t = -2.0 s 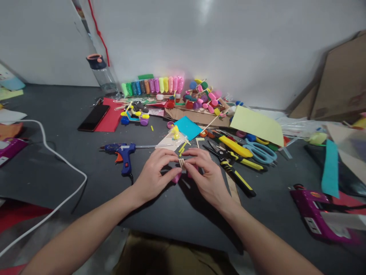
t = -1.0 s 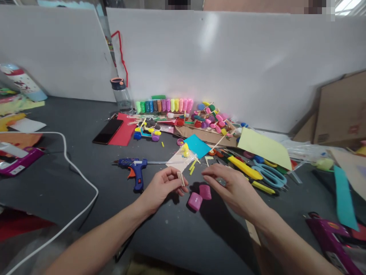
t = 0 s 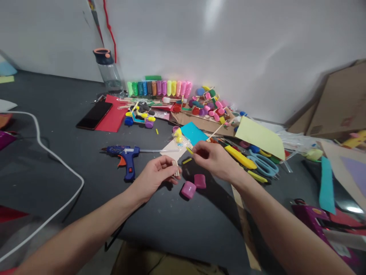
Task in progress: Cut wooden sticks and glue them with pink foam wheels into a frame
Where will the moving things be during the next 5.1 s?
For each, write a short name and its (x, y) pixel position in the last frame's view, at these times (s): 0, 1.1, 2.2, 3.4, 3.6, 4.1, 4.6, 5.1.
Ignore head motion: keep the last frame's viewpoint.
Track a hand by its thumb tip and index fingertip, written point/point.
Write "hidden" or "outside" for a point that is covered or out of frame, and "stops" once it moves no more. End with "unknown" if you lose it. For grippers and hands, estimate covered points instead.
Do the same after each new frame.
bunch of short wooden sticks: (176, 168) (178, 169) (178, 162) (169, 149) (170, 150) stops
short yellow stick: (190, 151) (182, 169) (205, 153) (192, 156) (183, 148) (178, 149) stops
pink foam wheel: (188, 190) (188, 190) (188, 190) (188, 190) (188, 190) (188, 190) (188, 190) (193, 181)
left hand: (184, 166)/(178, 169) (185, 174)/(177, 173) (181, 163)/(179, 167) (171, 146)/(171, 147) (172, 158)/(172, 158) (172, 165)/(171, 165) (194, 163)/(191, 164) (194, 187)/(196, 177)
right hand: (189, 155)/(192, 157) (179, 171)/(184, 174) (202, 151)/(205, 157) (190, 160)/(192, 155) (182, 152)/(184, 146) (219, 152)/(219, 157) (232, 166)/(229, 172) (203, 186)/(199, 172)

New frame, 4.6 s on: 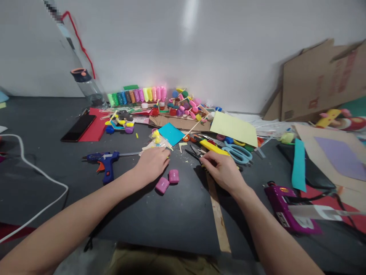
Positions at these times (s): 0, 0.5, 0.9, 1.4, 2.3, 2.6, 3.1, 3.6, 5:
pink foam wheel: (162, 185) (167, 176) (170, 167) stops
pink foam wheel: (173, 176) (176, 174) (192, 157) stops
long wooden stick: (192, 129) (192, 129) (192, 129) (200, 123) (178, 142) (173, 142) (166, 143) (167, 145) (166, 130)
left hand: (168, 159)/(167, 160) (170, 181)/(172, 172) (172, 146)/(171, 146) (195, 131)/(192, 126) (182, 157)/(179, 159) (180, 157)/(176, 158) (177, 159)/(175, 161) (180, 162)/(177, 164) (171, 152)/(169, 161)
right hand: (201, 157)/(201, 163) (177, 179)/(174, 167) (202, 159)/(197, 157) (222, 148)/(217, 152) (210, 162)/(213, 164) (201, 161)/(201, 167) (179, 184)/(181, 185) (181, 185)/(180, 190) (188, 169)/(189, 178)

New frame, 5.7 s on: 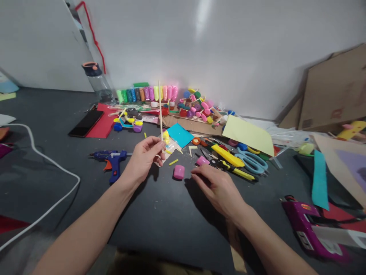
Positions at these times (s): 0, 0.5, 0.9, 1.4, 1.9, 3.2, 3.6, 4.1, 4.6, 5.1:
short yellow stick: (168, 152) (162, 149) (169, 140) (168, 153) (172, 159) (174, 165) (179, 164) (179, 158) (178, 158) (183, 157)
long wooden stick: (161, 118) (139, 108) (154, 119) (171, 124) (182, 127) (181, 132) (184, 132) (189, 129) (192, 127) (216, 115)
left hand: (170, 142)/(164, 146) (156, 132)/(152, 135) (166, 140)/(164, 145) (174, 149)/(171, 154) (179, 154)/(176, 159) (183, 163)/(185, 168) (183, 172)/(185, 179) (184, 165)/(185, 168) (183, 159)/(185, 165) (182, 161)/(185, 165)
right hand: (194, 175)/(190, 176) (165, 152)/(168, 147) (169, 146)/(173, 152) (167, 153)/(178, 161) (170, 147)/(174, 152) (170, 152)/(178, 158) (173, 153)/(184, 158) (174, 151)/(184, 156) (198, 149)/(200, 156) (219, 181)/(226, 174)

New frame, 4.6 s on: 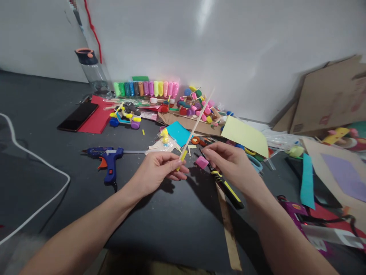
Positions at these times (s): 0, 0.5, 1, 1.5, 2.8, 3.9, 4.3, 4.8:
short yellow stick: (182, 159) (188, 159) (190, 160) (193, 170) (196, 170) (193, 162) stops
long wooden stick: (196, 126) (224, 115) (250, 143) (234, 166) (227, 147) (228, 129) stops
black and yellow snips: (218, 176) (218, 176) (218, 176) (218, 176) (218, 176) (225, 180) (251, 182) (235, 191)
left hand: (186, 159)/(187, 165) (185, 161)/(188, 166) (182, 168)/(187, 168) (186, 179)/(191, 171) (199, 175)/(195, 185) (194, 170)/(194, 178) stops
right hand: (202, 149)/(202, 156) (217, 182)/(224, 175) (224, 177)/(223, 179) (194, 164)/(201, 180) (218, 177)/(220, 177) (228, 190)/(228, 174) (250, 190)/(240, 171) (238, 197)/(228, 183)

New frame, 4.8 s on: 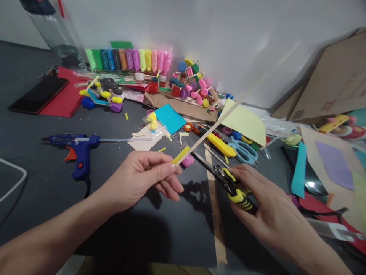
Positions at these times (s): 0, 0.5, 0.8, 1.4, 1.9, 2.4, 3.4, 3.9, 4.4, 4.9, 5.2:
short yellow stick: (181, 155) (183, 158) (183, 158) (181, 156) (181, 157) (164, 142) (156, 149) stops
long wooden stick: (232, 109) (234, 118) (235, 117) (236, 119) (230, 123) (214, 129) (210, 123) (214, 126) (217, 131) stops
black and yellow snips: (230, 186) (230, 188) (230, 188) (225, 188) (225, 189) (218, 182) (204, 181) (205, 184) stops
left hand: (182, 164)/(182, 175) (182, 166)/(181, 176) (182, 166)/(181, 177) (183, 166)/(177, 177) (183, 167)/(178, 178) (156, 146)/(155, 150) (171, 158)/(166, 176) (168, 159)/(168, 171) (167, 161)/(161, 185) (177, 161)/(175, 176) (177, 163)/(175, 171)
right hand: (233, 193)/(223, 177) (233, 192)/(223, 183) (231, 193)/(223, 186) (228, 195)/(222, 189) (229, 196)/(223, 192) (220, 193)/(217, 190) (208, 189)/(205, 187) (209, 194)/(206, 190) (206, 193)/(205, 193) (204, 196)/(202, 191) (205, 197)/(202, 192)

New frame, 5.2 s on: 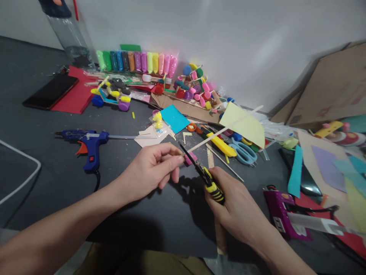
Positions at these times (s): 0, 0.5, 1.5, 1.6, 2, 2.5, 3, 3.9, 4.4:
long wooden stick: (223, 130) (224, 130) (224, 133) (222, 128) (257, 146) (245, 164) (220, 167) (229, 173) (214, 166)
black and yellow snips: (208, 180) (206, 181) (206, 180) (213, 184) (216, 190) (237, 200) stops
short wooden stick piece: hidden hidden hidden hidden hidden hidden hidden (181, 163) (191, 172)
left hand: (185, 158)/(182, 165) (183, 157)/(178, 168) (185, 157)/(181, 169) (184, 154)/(180, 166) (185, 163)/(186, 173) (187, 169)/(185, 173) (179, 160)/(172, 167) (185, 163)/(177, 171) (196, 175)/(191, 174)
right hand: (209, 192)/(206, 187) (207, 190)/(205, 187) (206, 190)/(203, 182) (210, 192)/(206, 180) (212, 199)/(218, 178) (219, 192)/(215, 182) (186, 161)/(186, 170) (196, 163)/(192, 166) (212, 162)/(204, 162)

